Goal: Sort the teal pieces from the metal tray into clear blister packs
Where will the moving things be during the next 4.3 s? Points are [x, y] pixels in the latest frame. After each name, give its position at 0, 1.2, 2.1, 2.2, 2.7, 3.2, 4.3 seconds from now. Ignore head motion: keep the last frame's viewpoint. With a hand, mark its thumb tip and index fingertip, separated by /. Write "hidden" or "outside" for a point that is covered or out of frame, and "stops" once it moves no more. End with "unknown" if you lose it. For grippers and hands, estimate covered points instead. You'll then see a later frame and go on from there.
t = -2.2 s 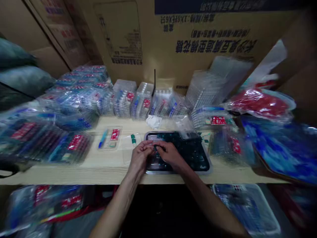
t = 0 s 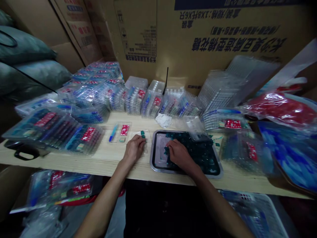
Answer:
small teal piece: hidden hidden hidden [171, 140] [160, 145] [158, 146] [143, 147]
left hand: [145, 142]/[148, 141] [142, 142]/[143, 139] [143, 147]/[144, 141] [143, 148]/[145, 145] [147, 146]/[147, 141] [158, 147]/[156, 143] [140, 147]/[140, 145]
right hand: [172, 148]/[167, 147] [175, 147]/[172, 143] [172, 144]/[170, 142] [172, 143]/[171, 142] [163, 147]/[160, 145] [161, 148]/[159, 146] [159, 149]/[157, 149]

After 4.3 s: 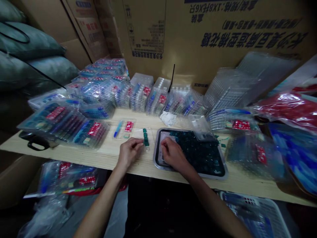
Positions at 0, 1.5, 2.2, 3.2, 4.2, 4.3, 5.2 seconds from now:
small teal piece: [161, 145] [145, 144] [147, 147] [147, 150] [147, 153] stops
left hand: [143, 143]/[143, 142] [145, 148]/[145, 140] [147, 151]/[149, 143] [146, 149]/[145, 146] [148, 154]/[152, 151] [143, 155]/[146, 150] [116, 141]/[119, 134]
right hand: [162, 146]/[160, 146] [148, 146]/[146, 145] [151, 150]/[150, 148] [148, 149]/[146, 150] [156, 145]/[151, 145] [154, 145]/[149, 143] [148, 138]/[146, 131]

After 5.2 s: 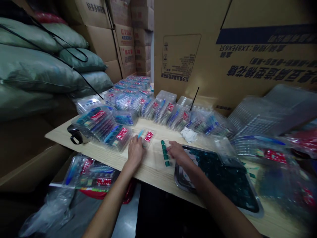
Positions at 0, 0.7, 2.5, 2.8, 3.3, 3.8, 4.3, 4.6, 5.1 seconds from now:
blister pack with blue pen and red pieces: [145, 138] [156, 145] hidden [116, 131] stops
clear blister tray with teal row: [162, 154] [156, 145] hidden [116, 131] stops
stack of clear blister trays: [224, 149] [224, 149] [224, 149] [228, 145] [205, 147] [188, 144] [183, 144] [181, 145] [172, 148]
empty clear blister tray: hidden hidden hidden hidden hidden hidden [158, 137] [180, 131] [180, 131]
left hand: [140, 147]/[143, 140] [139, 149]/[140, 146] unknown
right hand: [170, 150]/[168, 142] [143, 146]/[145, 139] [198, 141]/[199, 134] [214, 149]/[221, 138] [207, 154]/[204, 138] [192, 149]/[186, 135] unknown

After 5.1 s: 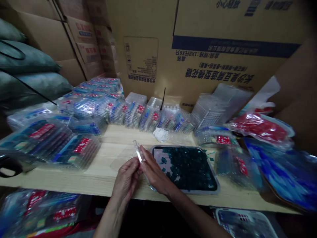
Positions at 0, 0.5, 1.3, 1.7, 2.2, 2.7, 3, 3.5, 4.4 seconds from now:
stack of clear blister trays: [140, 155] [139, 157] [142, 157] [166, 135] [188, 124] [194, 122] [192, 123] [173, 140] hidden
clear blister tray: hidden hidden hidden hidden hidden hidden hidden [130, 152] [138, 162]
left hand: [140, 161]/[140, 158] [139, 160]/[140, 158] [140, 158]/[136, 154] [110, 136]/[108, 138] [138, 152]/[138, 145] [169, 155]/[169, 144] [166, 159]/[168, 152] [126, 154]/[123, 152] [145, 168]/[145, 159]
right hand: [141, 164]/[141, 148] [138, 163]/[138, 147] [138, 156]/[140, 140] [155, 137]/[156, 125] [189, 131]/[185, 128] [199, 119]/[199, 117] [196, 126]/[197, 122] [175, 145]/[174, 138] [184, 167]/[183, 157]

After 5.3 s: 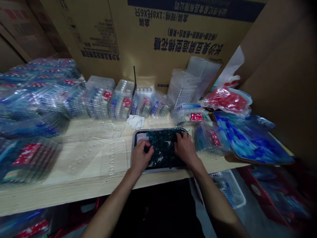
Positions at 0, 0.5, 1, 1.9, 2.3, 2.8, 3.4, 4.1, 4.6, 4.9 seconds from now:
clear blister tray: [113, 157] [113, 157] [113, 157] [113, 157] [113, 157] [113, 157] [110, 161] [108, 163] stops
small teal piece: [147, 148] [140, 147] [130, 156] [105, 151] [104, 149] hidden hidden [95, 154] stops
small teal piece: hidden hidden hidden hidden hidden hidden [142, 145] [134, 150] [131, 155] [110, 154]
left hand: [153, 147]/[151, 149] [146, 149]/[143, 141] [142, 153]/[141, 147] [118, 150]/[119, 145] [110, 146]/[114, 145] [114, 152]/[121, 148] [117, 150]/[119, 144] [136, 151]/[136, 145] [130, 156]/[130, 154] [109, 155]/[114, 151]
right hand: [176, 141]/[175, 135] [152, 150]/[148, 146] [145, 153]/[144, 154] [137, 153]/[134, 152] [151, 144]/[148, 142] [150, 144]/[147, 142] [144, 146]/[143, 145] [138, 152]/[136, 149] [137, 154]/[134, 155] [144, 151]/[141, 148]

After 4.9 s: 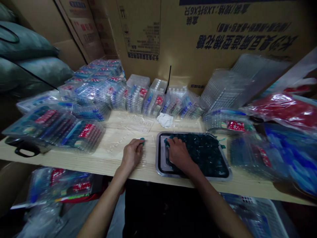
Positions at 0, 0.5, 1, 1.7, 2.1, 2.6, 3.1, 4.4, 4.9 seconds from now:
small teal piece: hidden [164, 143] [164, 142] [163, 142] [157, 146] [157, 152] [156, 153] [147, 149] hidden
left hand: [141, 144]/[145, 141] [146, 146]/[150, 145] [146, 145]/[150, 144] [144, 151]/[148, 141] [159, 149]/[157, 143] [159, 156]/[158, 154] [159, 156]/[156, 158] [146, 152]/[151, 149] [147, 146]/[150, 142]
right hand: [171, 148]/[168, 144] [167, 148]/[165, 144] [167, 148]/[166, 143] [162, 145]/[165, 144] [158, 150]/[158, 147] [157, 153]/[158, 154] [159, 155]/[158, 156] [169, 146]/[165, 140] [164, 141]/[162, 140]

